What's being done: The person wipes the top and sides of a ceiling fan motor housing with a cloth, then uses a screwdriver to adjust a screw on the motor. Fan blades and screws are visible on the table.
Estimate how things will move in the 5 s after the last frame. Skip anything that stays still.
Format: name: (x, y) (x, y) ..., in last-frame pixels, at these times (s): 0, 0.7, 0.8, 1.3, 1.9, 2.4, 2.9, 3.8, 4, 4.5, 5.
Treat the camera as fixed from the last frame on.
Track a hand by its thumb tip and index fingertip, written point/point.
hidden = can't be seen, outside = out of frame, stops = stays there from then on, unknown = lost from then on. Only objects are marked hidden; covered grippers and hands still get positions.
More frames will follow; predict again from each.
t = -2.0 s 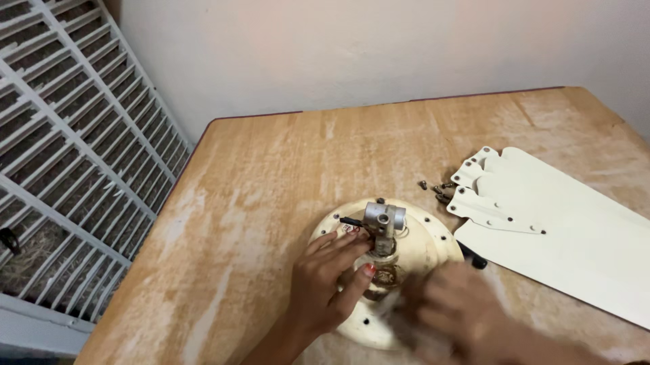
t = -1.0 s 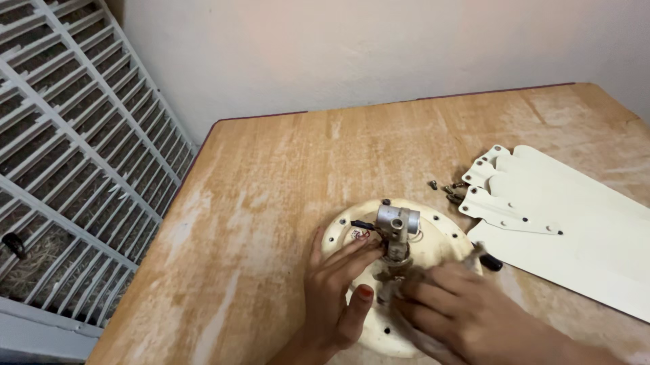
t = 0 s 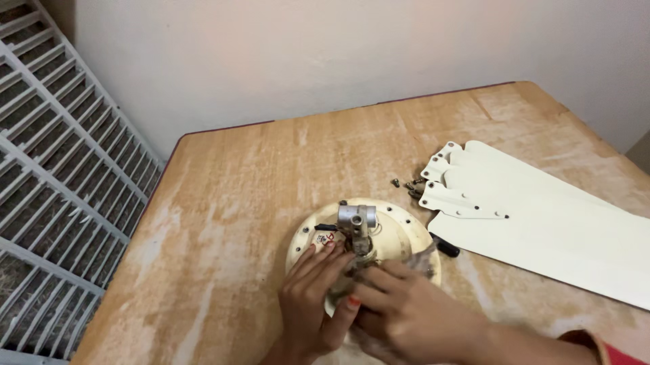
grey-brown cleaning cloth: (391, 289) (391, 310) (386, 316) (438, 277) (422, 256) (405, 302) (414, 294) (391, 296) (413, 256) (398, 276) (386, 296)
left hand: (358, 290)/(350, 251) (353, 285)/(351, 252) (348, 278)/(350, 253) (333, 258)/(330, 241) (343, 259)/(335, 247) (345, 266)/(339, 247) (343, 268)/(337, 261) (352, 294)/(344, 276) (351, 286)/(352, 265) (350, 287)/(348, 270) (325, 279)/(342, 258)
right hand: (366, 341)/(369, 320) (371, 347)/(359, 326) (377, 349)/(364, 326) (419, 290)/(424, 279) (411, 270)/(398, 248) (391, 303)/(383, 289) (403, 304)/(394, 296) (378, 320)/(360, 292) (394, 261)/(378, 244) (374, 282)/(364, 262) (375, 331)/(359, 307)

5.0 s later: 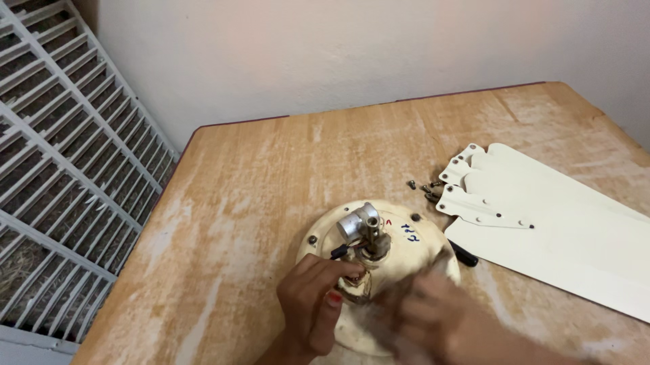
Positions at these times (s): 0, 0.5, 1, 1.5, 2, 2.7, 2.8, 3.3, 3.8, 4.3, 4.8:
grey-brown cleaning cloth: (401, 309) (402, 286) (424, 299) (418, 298) (425, 293) (429, 299) (432, 301) (455, 295) (414, 306) (439, 279) (443, 271)
left hand: (337, 290)/(355, 267) (321, 293)/(350, 267) (319, 275)/(353, 274) (341, 287)/(353, 282) (347, 281)/(351, 281) (371, 307)/(368, 295) (366, 304)/(367, 295) (364, 304)/(362, 301) (363, 314)/(362, 301) stops
right hand: (388, 346)/(372, 319) (349, 328)/(337, 305) (370, 338)/(362, 319) (365, 328)/(356, 316) (410, 342)/(381, 327) (397, 347)/(381, 329) (410, 356)/(391, 337) (436, 321)/(444, 305) (408, 361)/(412, 339) (402, 324)/(383, 300) (414, 281)/(392, 264)

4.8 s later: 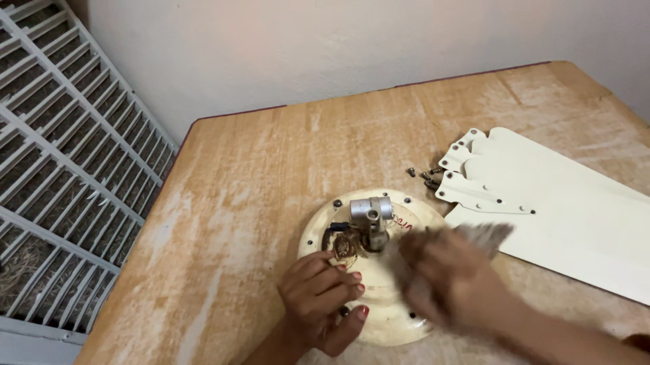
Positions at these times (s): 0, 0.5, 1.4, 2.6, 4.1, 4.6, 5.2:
grey-brown cleaning cloth: (442, 259) (460, 254) (382, 211) (379, 239) (467, 276) (412, 291) (486, 264)
left hand: (360, 307)/(357, 291) (357, 316)/(339, 304) (314, 245)/(328, 230) (285, 252)/(324, 219) (326, 258)/(354, 252) (354, 261)/(357, 256) (349, 270)/(356, 275)
right hand: (412, 270)/(390, 253) (398, 292)/(393, 258) (372, 218)/(362, 202) (319, 284)/(322, 265) (456, 324)/(432, 290) (390, 353)/(367, 317) (446, 319)/(434, 285)

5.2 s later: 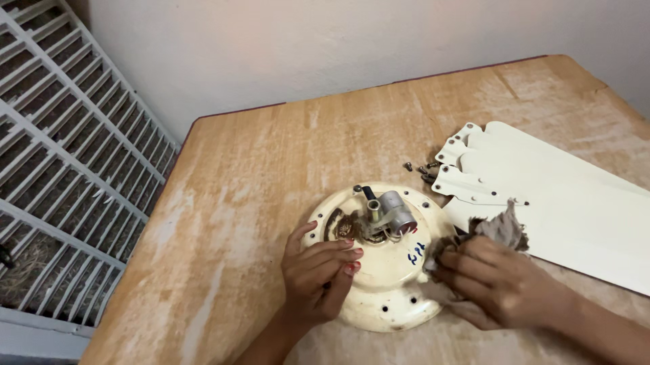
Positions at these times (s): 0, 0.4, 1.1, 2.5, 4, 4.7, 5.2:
cream round fan motor housing: (379, 255) (388, 254) (388, 257) (382, 250) (382, 252) (389, 254) (394, 252)
grey-brown cleaning cloth: (477, 253) (401, 284) (466, 286) (444, 238) (437, 248) (456, 234) (414, 300)
left hand: (346, 261)/(353, 266) (347, 275)/(352, 259) (338, 255)/(343, 260) (373, 252)/(355, 207) (337, 257)/(343, 228) (367, 274)/(376, 257) (366, 293)/(367, 255)
right hand: (440, 307)/(428, 275) (371, 337)/(356, 312) (439, 310)/(418, 287) (419, 270)/(410, 241) (399, 293)/(371, 261) (407, 243)/(405, 211) (385, 344)/(360, 326)

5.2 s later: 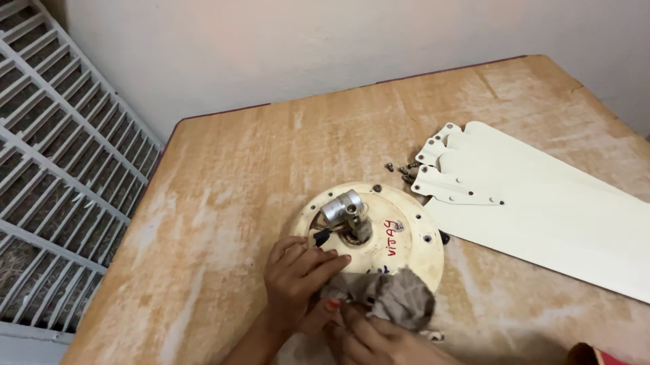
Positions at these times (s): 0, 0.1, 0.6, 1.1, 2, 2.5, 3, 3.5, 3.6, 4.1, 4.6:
cream round fan motor housing: (368, 253) (367, 255) (365, 258) (369, 259) (370, 257) (371, 263) (369, 265) (367, 263) (367, 266) (370, 264) (363, 270)
grey-brown cleaning cloth: (391, 300) (402, 303) (454, 263) (416, 294) (417, 290) (458, 242) (443, 258) (429, 216) (424, 223) (469, 274) (458, 308)
left hand: (339, 294)/(343, 256) (342, 293)/(344, 258) (330, 259)/(332, 257) (350, 295)/(344, 284) (348, 293)/(340, 285) (326, 257)/(311, 258) (316, 240)/(309, 226) (374, 214)/(364, 199) (373, 211)/(366, 199) (363, 216)/(362, 209) (303, 243)/(311, 239)
right hand: (363, 344)/(337, 327) (381, 340)/(353, 325) (441, 296)/(416, 280) (381, 352)/(354, 316) (395, 352)/(366, 317) (446, 285)/(426, 251) (449, 283)/(432, 259) (391, 239)/(380, 200) (401, 253)/(392, 226) (429, 233)/(436, 237) (393, 259)/(403, 234)

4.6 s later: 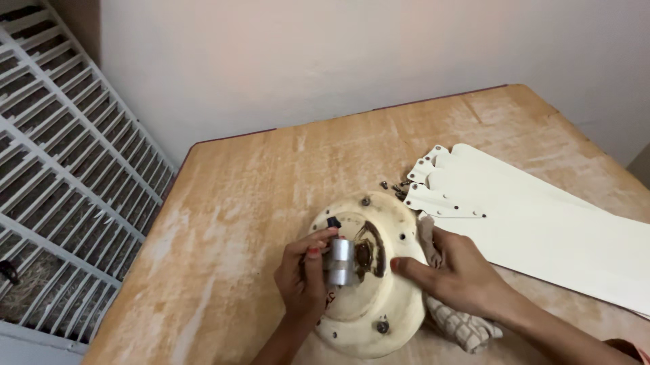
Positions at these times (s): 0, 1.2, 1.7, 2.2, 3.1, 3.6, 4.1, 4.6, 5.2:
cream round fan motor housing: (366, 274) (289, 250) (271, 241) (274, 248) (288, 254) (279, 253) (286, 252) (280, 253) (271, 235)
grey-brown cleaning cloth: (452, 309) (361, 255) (358, 271) (355, 261) (341, 197) (318, 240) (316, 190) (316, 188) (300, 297)
left hand: (312, 248)/(319, 244) (244, 247)/(247, 204) (244, 258)/(274, 176) (272, 262)/(274, 190) (295, 272)/(308, 185) (279, 268)/(295, 179) (284, 260)/(283, 176) (277, 234)/(285, 170) (260, 222)/(267, 181)
right hand: (393, 263)/(403, 243) (274, 226)/(290, 225) (267, 265)/(294, 203) (311, 214)/(305, 206) (321, 217)/(322, 184) (306, 302)/(302, 284) (314, 211)/(300, 182) (311, 203)/(302, 169) (295, 334)/(271, 338)

